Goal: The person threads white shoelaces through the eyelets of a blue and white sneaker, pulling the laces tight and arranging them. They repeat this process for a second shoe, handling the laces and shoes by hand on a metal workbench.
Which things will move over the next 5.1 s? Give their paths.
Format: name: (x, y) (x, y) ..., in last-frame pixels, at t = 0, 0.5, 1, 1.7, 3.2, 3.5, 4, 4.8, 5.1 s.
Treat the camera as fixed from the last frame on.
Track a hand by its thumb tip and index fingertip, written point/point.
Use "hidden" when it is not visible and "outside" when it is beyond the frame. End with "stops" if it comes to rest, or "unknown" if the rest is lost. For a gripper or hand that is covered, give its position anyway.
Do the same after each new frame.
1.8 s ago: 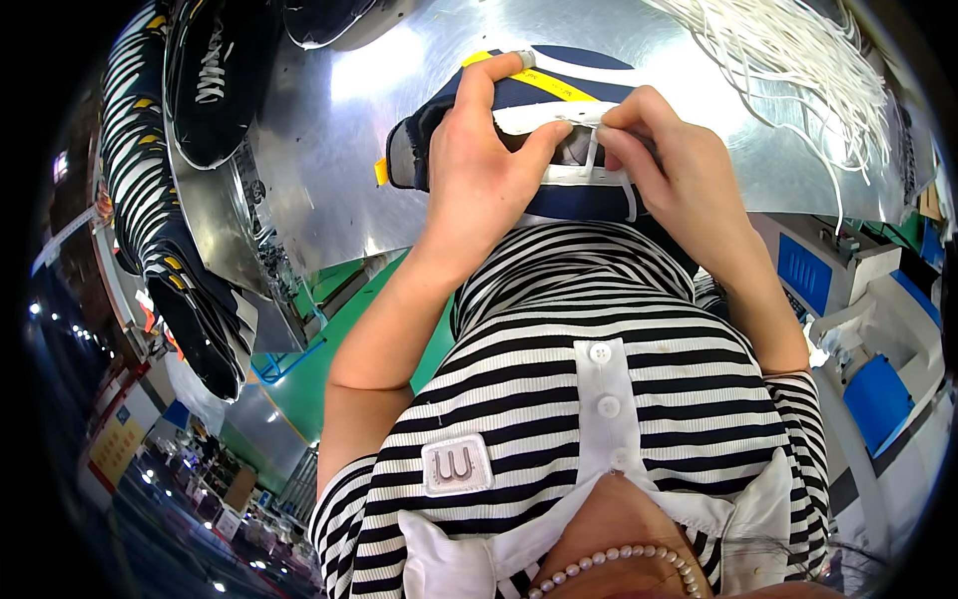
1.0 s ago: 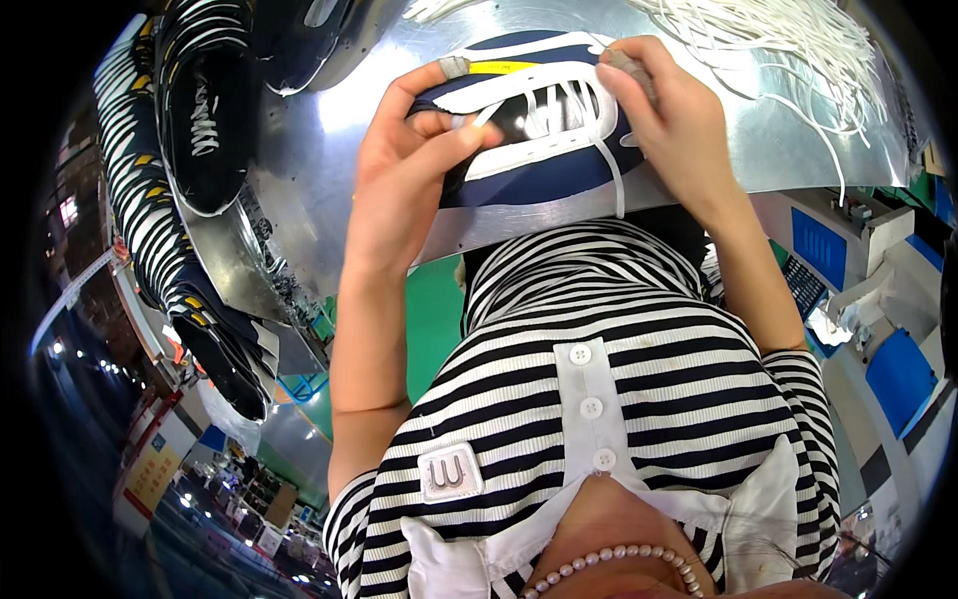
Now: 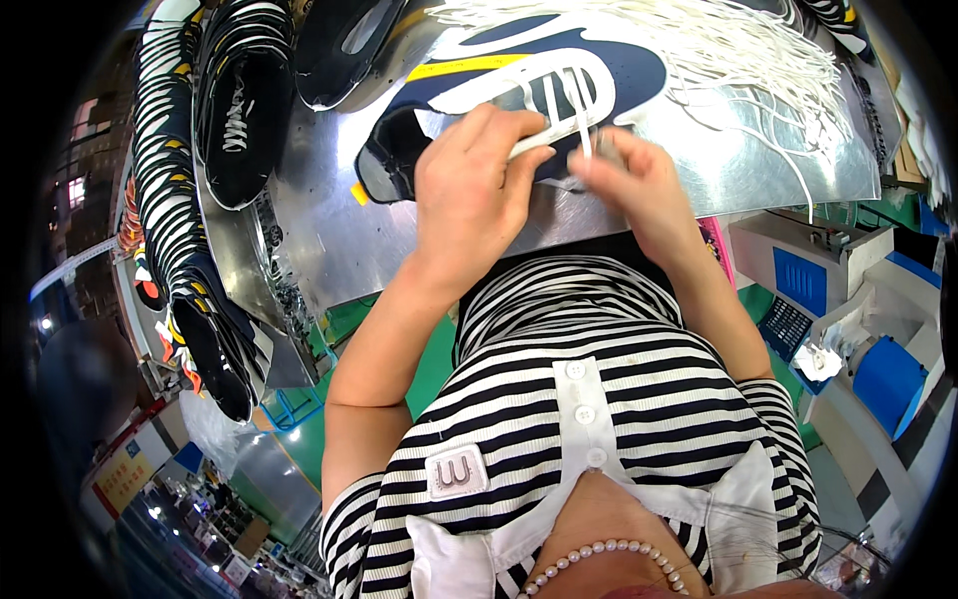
navy and white sneaker upper: (512, 105) (510, 131) (509, 133) (518, 129) (517, 157) (526, 157) (530, 161) (507, 168) (510, 169)
white shoelace: (569, 102) (573, 116) (572, 118) (580, 115) (558, 186) (563, 187) (570, 168) (549, 175) (544, 178)
lacing hook with taped handle: (606, 153) (612, 82) (618, 93) (643, 179) (566, 146) (568, 155) (581, 156) (603, 160) (602, 149)
left hand: (544, 150)/(537, 128) (545, 158)/(532, 132) (557, 155)/(527, 140) (559, 152)/(532, 138) (545, 194)/(540, 182) (543, 192)/(540, 181) (548, 206)/(545, 180) (536, 156)/(498, 121) (526, 163)/(505, 126)
right hand: (570, 174)/(564, 176) (578, 86)/(573, 73) (589, 94)/(600, 81) (622, 181)/(629, 151) (552, 164)/(547, 143) (556, 170)/(550, 147) (652, 58)/(642, 42) (574, 153)/(581, 142) (559, 160)/(564, 144)

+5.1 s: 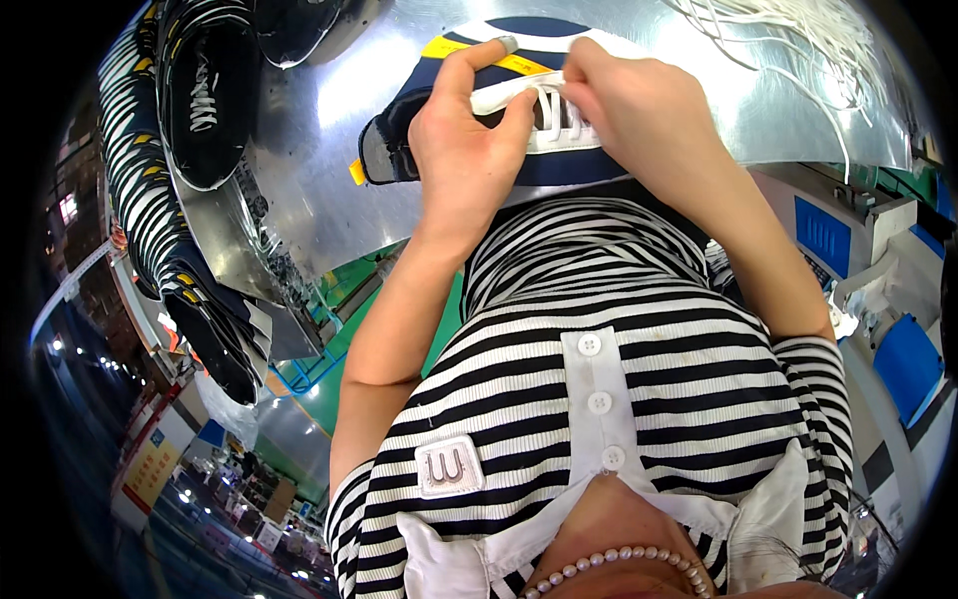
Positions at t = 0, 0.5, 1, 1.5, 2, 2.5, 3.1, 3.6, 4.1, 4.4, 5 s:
navy and white sneaker upper: (513, 105) (514, 102) (516, 100) (517, 82) (514, 90) (508, 92) (501, 90) (505, 96) (522, 119) (526, 122) (533, 119)
white shoelace: (554, 114) (561, 101) (538, 100) (554, 83) (550, 83) (541, 78) (534, 71) (537, 79) (566, 111) (575, 107) (566, 107)
lacing hook with taped handle: (623, 81) (618, 63) (571, 82) (605, 144) (602, 112) (584, 110) (593, 125) (585, 132) (603, 72) (619, 71) (584, 133)
left hand: (532, 97)/(504, 56) (522, 85)/(478, 37) (533, 90)/(507, 40) (498, 72)/(456, 32) (514, 123)/(491, 111) (506, 119)/(486, 100) (519, 119)/(489, 101) (525, 142)/(511, 115) (538, 171)/(532, 141) (508, 142)/(524, 135) (477, 162)/(497, 155)
right hand: (572, 93)/(577, 75) (584, 66)/(586, 46) (558, 94)/(544, 72) (585, 156)/(563, 126) (570, 122)/(569, 119) (536, 111)/(544, 106) (566, 126)/(578, 116) (553, 128)/(574, 126) (568, 81)/(571, 64) (579, 83)/(575, 65) (583, 143)/(565, 128)

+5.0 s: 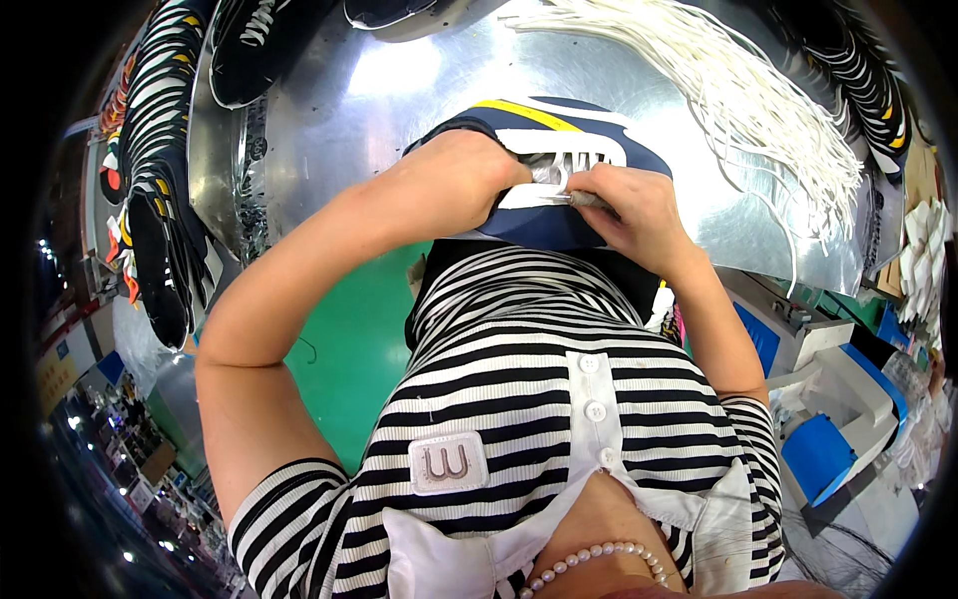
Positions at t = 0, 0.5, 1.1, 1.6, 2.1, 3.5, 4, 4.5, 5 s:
navy and white sneaker upper: (539, 171) (539, 174) (540, 168) (550, 166) (545, 147) (285, 16) stops
navy and white sneaker upper: (401, 10) (401, 10) (401, 10) (401, 10) (401, 10) outside (501, 96) (491, 110) (453, 130)
white shoelace: (572, 171) (567, 167) (576, 166) (581, 162) (576, 142) (282, 12) stops
white shoelace: hidden hidden hidden hidden hidden outside outside (918, 398) (527, 125)
lacing hook with taped handle: (588, 199) (616, 187) (615, 151) (592, 193) (612, 173) hidden outside (696, 10) (645, 71)
left hand: (490, 190)/(507, 191) (527, 175)/(519, 132) (545, 151)/(540, 109) (548, 144)/(549, 98) (464, 208)/(435, 167) outside (487, 155)/(503, 166) (489, 143)/(475, 105) (492, 74)/(495, 112)
right hand: (583, 207)/(576, 190) (596, 190)/(600, 174) (592, 157)/(592, 146) (589, 204)/(582, 183) (596, 185)/(602, 166) outside outside unknown

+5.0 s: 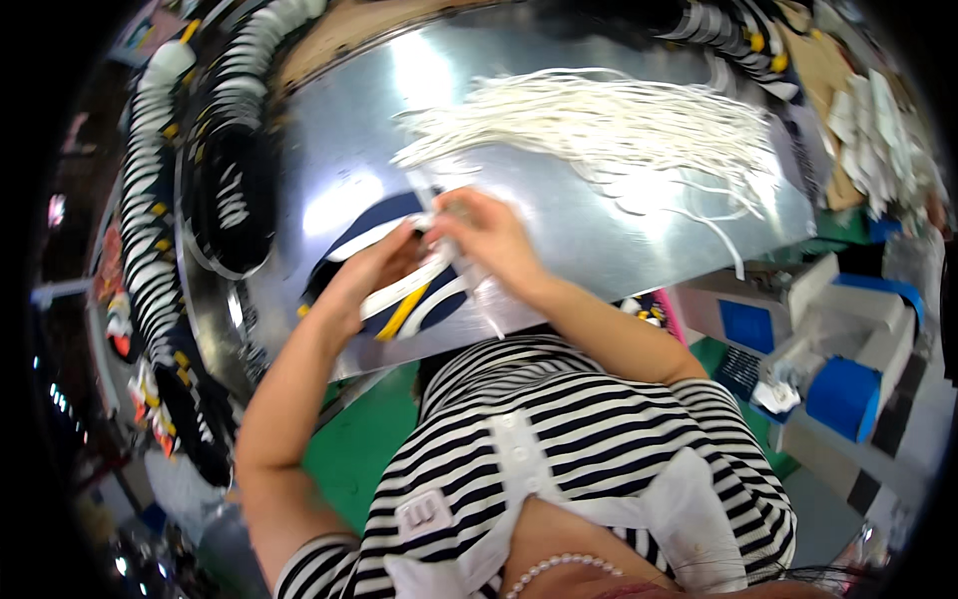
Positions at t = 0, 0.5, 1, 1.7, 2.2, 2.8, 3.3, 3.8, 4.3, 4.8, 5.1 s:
navy and white sneaker upper: (397, 267) (419, 237) (425, 255) (422, 266) (428, 235) (372, 214) (424, 244) (433, 237) (435, 235) (440, 244) (429, 249)
white shoelace: (446, 247) (466, 248) (465, 275) (470, 289) (483, 265) (518, 255) (474, 231) (494, 222) (489, 234) (490, 250) (514, 278)
lacing hook with taped handle: (501, 174) (490, 240) (499, 253) (503, 248) (547, 166) (602, 355) (504, 189) (517, 219) (530, 248) (542, 225) (549, 211)
left hand: (405, 216)/(424, 240) (430, 233)/(455, 234) (446, 245)/(450, 244) (443, 266)/(460, 264) (452, 272)/(447, 250) (402, 214)/(389, 192) (443, 252)/(433, 234) (472, 227)/(455, 232) (474, 220)/(454, 229) (476, 262)/(470, 241) (449, 282)/(448, 261)
right hand: (440, 220)/(437, 218) (464, 250)/(464, 255) (479, 258)/(481, 244) (497, 259)/(504, 228) (513, 176)/(520, 171) (588, 362)/(589, 354) (468, 195)/(461, 187) (506, 207)/(506, 201) (508, 245)/(511, 245) (492, 243)/(504, 229) (557, 270)/(548, 259)

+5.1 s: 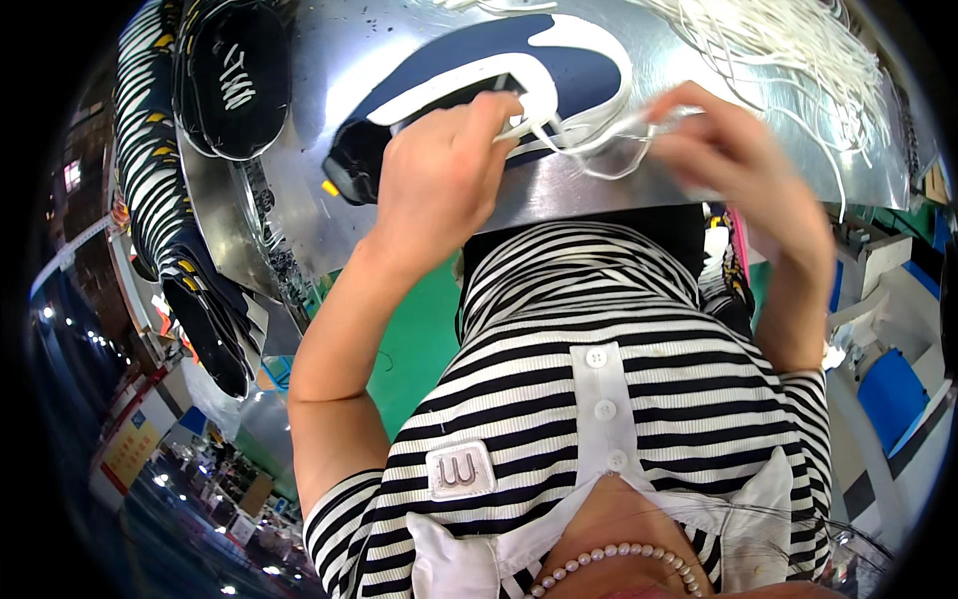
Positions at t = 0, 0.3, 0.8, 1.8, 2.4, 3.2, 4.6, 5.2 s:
navy and white sneaker upper: (482, 99) (485, 92) (480, 111) (576, 82) (580, 100) (559, 99) (562, 103) (553, 112)
white shoelace: (599, 147) (581, 209) (572, 206) (404, 88) (647, 113) (626, 142) (630, 148) (616, 127)
lacing hook with taped handle: (653, 69) (664, 54) (640, 53) (720, 74) (688, 80) (644, 103) (621, 51) hidden
left hand: (508, 143)/(509, 114) (512, 141)/(509, 131) (554, 142)/(547, 155) (218, 149)/(213, 150) (616, 49)/(624, 33) (594, 91)/(577, 97) (595, 97)/(584, 94) (567, 155)/(566, 143)
right hand: (659, 146)/(646, 130) (602, 70)/(633, 34) (575, 73)/(613, 36) (677, 80)/(687, 58) (644, 80)/(630, 69) (615, 103)/(631, 69) (616, 56)/(621, 45) (652, 47)/(647, 31)

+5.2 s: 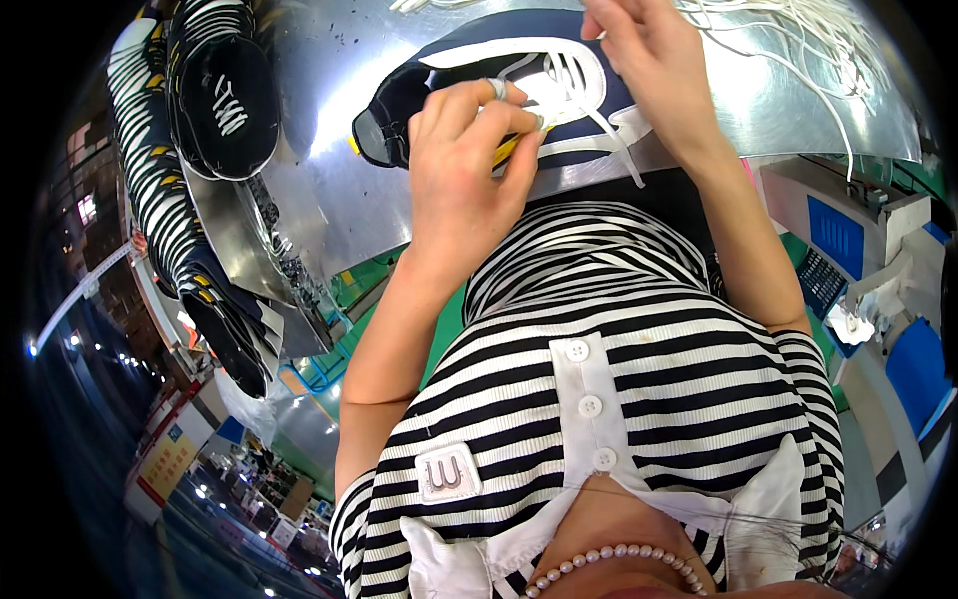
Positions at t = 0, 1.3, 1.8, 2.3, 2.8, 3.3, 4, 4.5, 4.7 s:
navy and white sneaker upper: (501, 93) (490, 104) (490, 107) (488, 109) (467, 110) (468, 109) (488, 82) (486, 44) (464, 31)
white shoelace: (576, 97) (554, 141) (555, 131) (552, 102) (557, 112) (546, 120) (548, 78) (557, 78) (527, 46)
lacing hook with taped handle: hidden (548, 100) (572, 101) (554, 40) (594, 56) (607, 56) (623, 57) (619, 233) (640, 219)
left hand: (528, 133)/(521, 121) (530, 148)/(516, 142) (536, 157)/(518, 147) (536, 149)/(496, 91) (511, 90)/(467, 71) (501, 98)/(465, 69) (459, 75)/(449, 43) (521, 88)/(492, 63) (512, 67)/(479, 45)
right hand: (595, 10)/outside (532, 101)/(512, 88) (552, 113)/(541, 97) (523, 43)/(508, 29) (535, 61)/(533, 40) (533, 85)/(541, 59) (595, 60)/(609, 44) (621, 209)/(612, 199) (616, 198)/(612, 183)

